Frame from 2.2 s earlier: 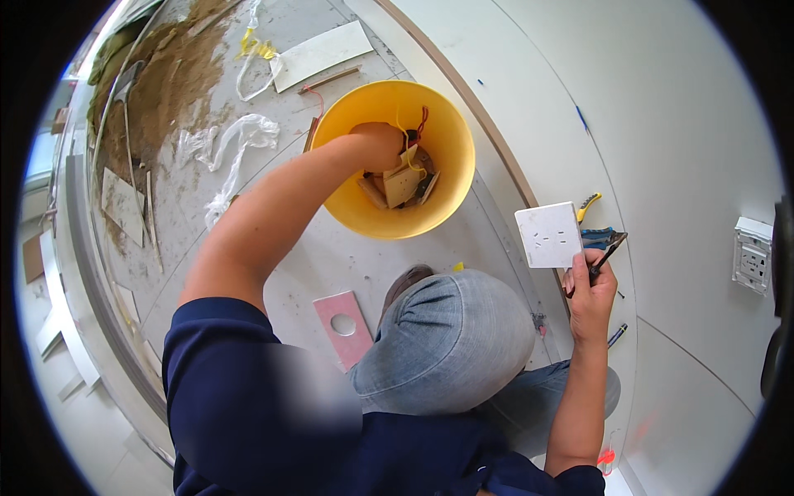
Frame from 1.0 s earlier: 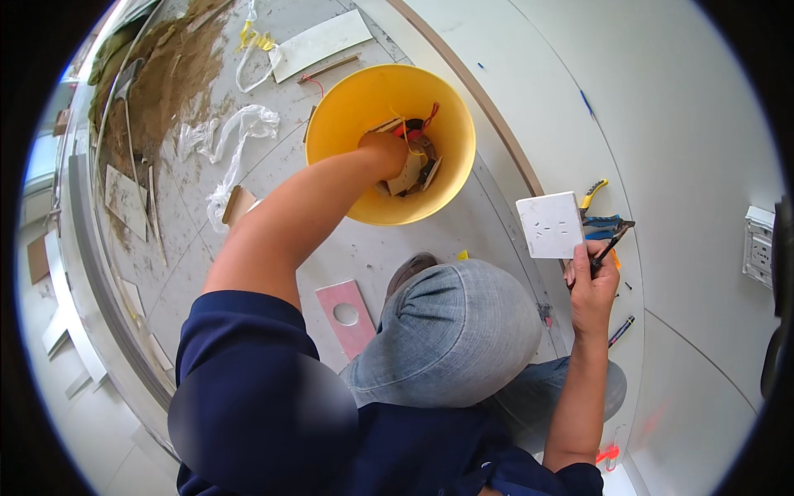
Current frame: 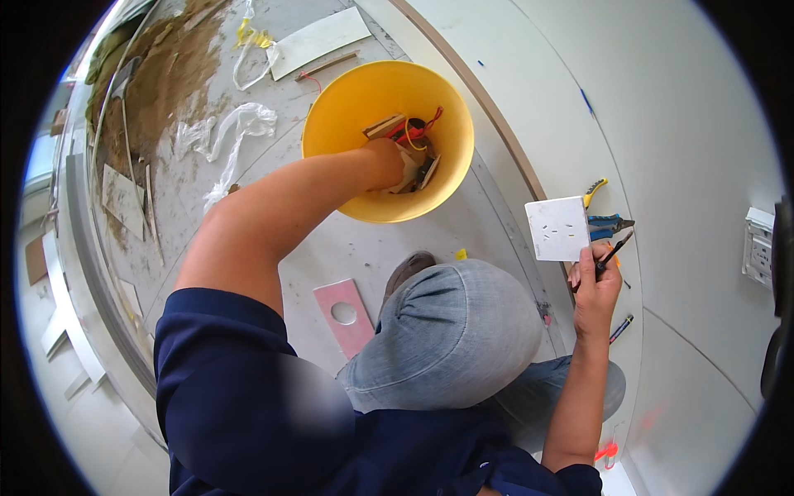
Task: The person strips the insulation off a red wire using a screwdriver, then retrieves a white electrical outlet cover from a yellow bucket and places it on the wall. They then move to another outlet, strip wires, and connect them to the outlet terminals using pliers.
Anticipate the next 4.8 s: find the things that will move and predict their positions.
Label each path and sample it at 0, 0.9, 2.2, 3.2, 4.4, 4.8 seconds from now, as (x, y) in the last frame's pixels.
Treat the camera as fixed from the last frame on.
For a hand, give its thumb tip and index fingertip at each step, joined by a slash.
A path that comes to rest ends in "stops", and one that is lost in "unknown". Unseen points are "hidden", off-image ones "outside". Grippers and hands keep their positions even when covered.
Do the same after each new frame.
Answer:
white outlet cover: (558, 229) (452, 139) hidden hidden hidden hidden
white outlet cover: hidden (381, 174) (688, 286) (600, 225) (529, 198) (424, 170)
black screwdriver: (603, 263) (530, 162) (655, 296) (636, 260) (580, 214) (523, 164)
left hand: (370, 180)/(374, 178) (362, 163)/(357, 133) (650, 237)/(648, 231) (561, 213)/(563, 183) (386, 170)/(392, 166) (342, 111)/(349, 101)
right hand: (582, 248)/(579, 256) (501, 167)/(495, 163) (641, 272)/(650, 272) (610, 244)/(612, 236) (544, 213)/(543, 207) (499, 168)/(494, 155)

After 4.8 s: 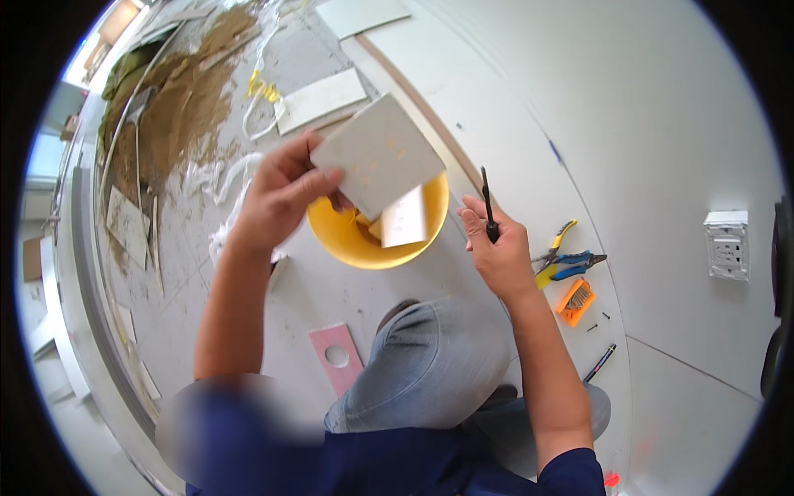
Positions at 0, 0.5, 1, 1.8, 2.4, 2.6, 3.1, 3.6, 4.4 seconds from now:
stained white outlet cover: (378, 155) (615, 255) (715, 264) (726, 243) stops
black screwdriver: (489, 211) (629, 308) (688, 331) (683, 317) (690, 315) (696, 329) (694, 326) (688, 313) (578, 298)
left hand: (340, 173)/(345, 164) (573, 256)/(589, 201) (683, 268)/(709, 201) (703, 249)/(714, 182) (702, 255)/(721, 191) (684, 226)/(694, 171) (683, 229)/(657, 212) (632, 233)/(601, 218) (540, 257)/(523, 241)
right hand: (467, 217)/(465, 206) (607, 276)/(615, 268) (685, 302)/(692, 291) (683, 296)/(678, 289) (690, 295)/(682, 285) (697, 308)/(689, 297) (694, 306)/(686, 295) (687, 295)/(677, 285) (569, 291)/(578, 307)

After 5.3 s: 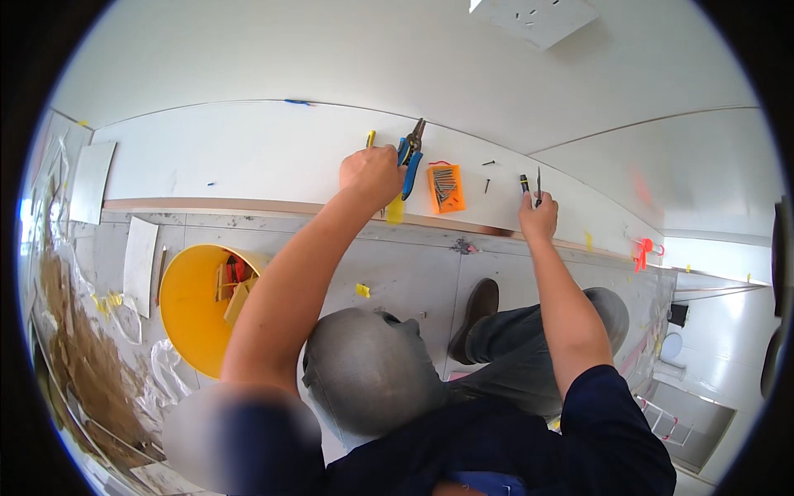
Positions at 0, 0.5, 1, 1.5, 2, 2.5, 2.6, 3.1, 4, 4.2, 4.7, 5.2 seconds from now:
black screwdriver: (538, 190) (437, 160) (502, 201) (553, 222) (502, 240) (475, 204) (482, 190) (581, 228) hidden (728, 438) outside (677, 492)
yellow bucket: (215, 308) (215, 308) (215, 308) (215, 308) (215, 308) (215, 308) (215, 308) (226, 324) (182, 486) (215, 429) (701, 251) (682, 266)
blue-handled wire stripper: (411, 151) (407, 182) (473, 212) (521, 227) (478, 252) (453, 266) (447, 226) (539, 238) hidden hidden (683, 491) (691, 475)
yellow-handled pliers: (371, 144) (371, 144) (391, 168) (495, 268) (464, 288) (434, 279) (429, 256) (510, 316) hidden hidden outside (695, 471)
orange screwdriver bit case: (445, 188) (445, 188) (445, 188) (445, 186) (447, 186) (438, 227) (447, 216) (548, 282) hidden hidden (682, 490) (692, 475)
left hand: (403, 170)/(385, 171) (383, 194)/(362, 205) (399, 197)/(375, 194) (445, 198)/(414, 208) (442, 196)/(423, 201) (409, 242)/(388, 244) (238, 276)/(208, 278) (246, 376)/(252, 366) (191, 451)/(210, 442) (214, 481)/(237, 469) (705, 292)/(690, 308) (689, 280)/(677, 287)
right hand: (524, 194)/(532, 197) (406, 172)/(405, 177) (480, 198)/(458, 197) (523, 220)/(515, 230) (480, 240)/(475, 254) (449, 210)/(434, 214) (453, 201)/(439, 195) (550, 262)/(521, 244) unknown

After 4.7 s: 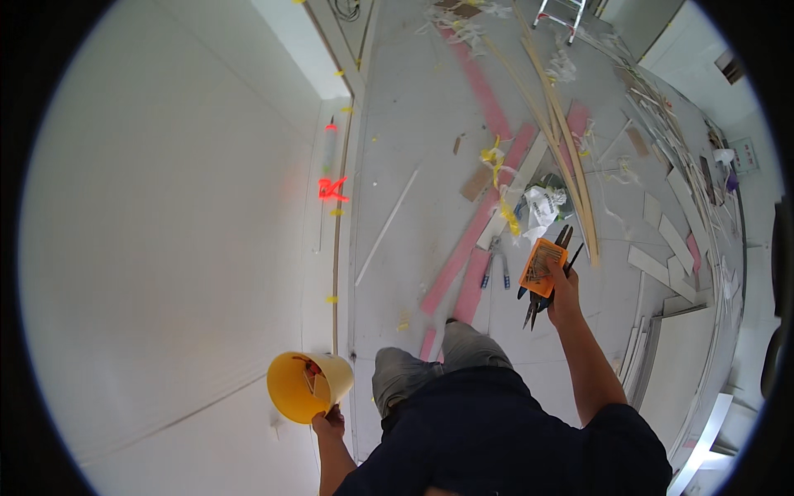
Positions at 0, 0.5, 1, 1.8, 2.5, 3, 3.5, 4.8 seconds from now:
black screwdriver: (572, 260) (599, 188) (515, 44) (393, 76) (410, 129) (424, 119) (426, 112) (421, 120)
yellow bucket: (308, 386) (318, 272) (342, 242) (441, 253) (425, 247) stops
blue-handled wire stripper: (556, 252) (570, 197) (502, 63) (411, 97) (421, 146) (429, 135) (429, 127) (420, 130)
yellow-handled pliers: (535, 306) (552, 219) (503, 85) (427, 107) (426, 154) (431, 144) (430, 136) (423, 140)
orange screwdriver bit case: (543, 267) (569, 177) (492, 51) (405, 91) (418, 143) (426, 134) (425, 126) (421, 133)
left hand: (319, 406)/(326, 400) (321, 304)/(330, 302) (359, 273)/(364, 271) (479, 258)/(482, 250) (458, 257)/(461, 251) (427, 210)/(427, 216) (432, 176)/(433, 180) (411, 154)/(405, 158)
right hand: (548, 257)/(542, 257) (584, 178)/(572, 181) (502, 49)/(499, 58) (398, 84)/(403, 96) (415, 136)/(417, 144) (426, 127)/(429, 133) (429, 122)/(432, 127) (421, 128)/(426, 134)

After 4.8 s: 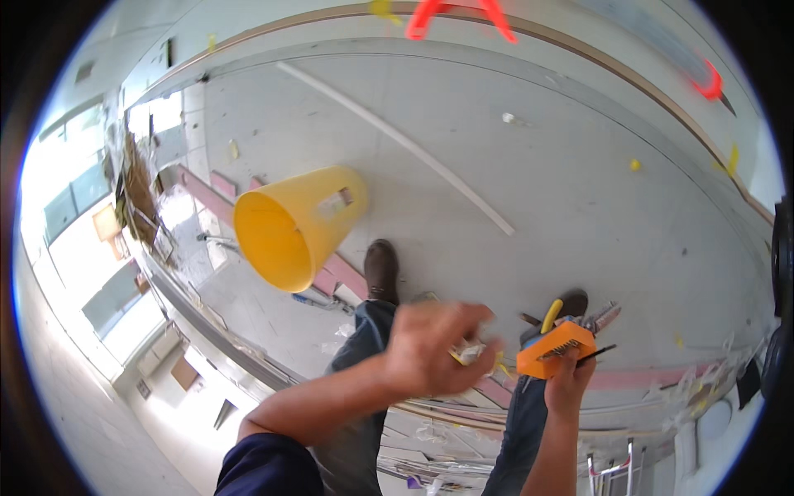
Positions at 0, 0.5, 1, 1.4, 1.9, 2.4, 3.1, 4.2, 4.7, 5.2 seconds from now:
black screwdriver: (593, 355) (545, 340) (472, 242) (422, 239) (471, 312) (585, 478) hidden hidden hidden hidden
yellow bucket: (295, 231) (295, 231) (295, 231) (295, 231) (352, 231) (350, 260) (711, 362) hidden (751, 376) (745, 403)
blue-handled wire stripper: (577, 327) (510, 313) (461, 214) (408, 209) (451, 272) (584, 452) hidden hidden hidden hidden
yellow-handled pliers: (550, 319) (491, 298) (423, 283) (375, 228) (409, 278) (526, 445) hidden hidden hidden hidden
orange screwdriver bit case: (555, 350) (500, 339) (436, 247) (386, 254) (425, 315) (534, 471) hidden hidden hidden hidden
left hand: (485, 329)/(479, 309) (311, 125)/(311, 120) (336, 179)/(329, 176) (257, 255)/(248, 253) (316, 264)/(326, 270) (303, 301)/(313, 311) (668, 430)/(656, 421) unknown
right hand: (570, 350)/(563, 326) (512, 335)/(520, 311) (438, 239)/(451, 231) (385, 240)/(399, 226) (424, 311)/(443, 282) (556, 479)/(551, 440) unknown

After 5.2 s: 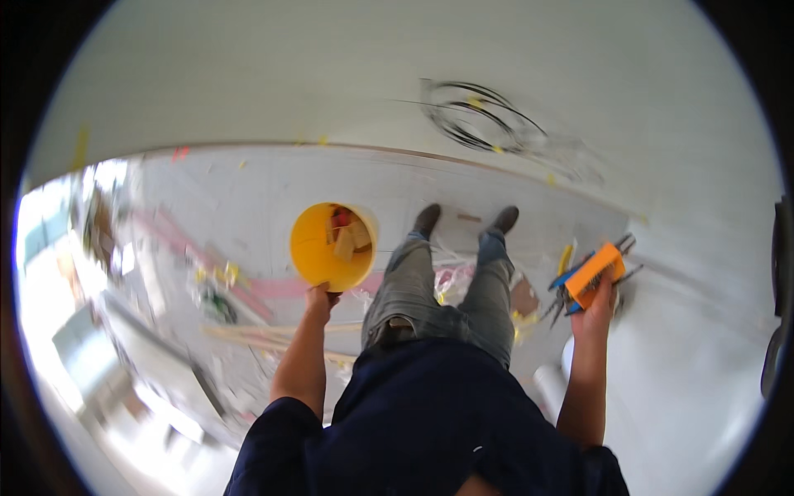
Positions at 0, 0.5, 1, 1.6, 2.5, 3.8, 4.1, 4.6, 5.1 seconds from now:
black screwdriver: (627, 275) (561, 177) (473, 178) (412, 161) (405, 152) (413, 146) (420, 149) (428, 143) (435, 138)
yellow bucket: (333, 247) (366, 276) (376, 216) (367, 199) (360, 202) stops
blue-handled wire stripper: (583, 268) (530, 198) (460, 205) (413, 182) (409, 170) (417, 161) (421, 166) (427, 150) (433, 159)
yellow-handled pliers: (561, 288) (527, 222) (463, 227) (419, 194) (417, 179) (426, 167) (431, 174) (440, 155) hidden
orange screwdriver bit case: (594, 274) (542, 199) (469, 204) (413, 176) (404, 161) (410, 152) (416, 157) (419, 138) (425, 151)
crumpled clear plastic film: (452, 275) (452, 275) (452, 275) (452, 275) (413, 293) (436, 330) (433, 329) (433, 329) hidden
left hand: (327, 279)/(332, 278) (382, 306)/(387, 303) (391, 240)/(397, 243) (378, 215)/(388, 216) (423, 257)/(419, 274) (447, 302)/(446, 317) (417, 291)/(410, 304) (450, 288)/(451, 290) (371, 226)/(369, 224)
right hand: (611, 268)/(598, 250) (543, 181)/(531, 183) (459, 187)/(459, 194) (405, 167)/(407, 174) (399, 156)/(401, 163) (406, 150)/(406, 155) (412, 153)/(414, 158) (418, 137)/(418, 144) (425, 144)/(424, 147)

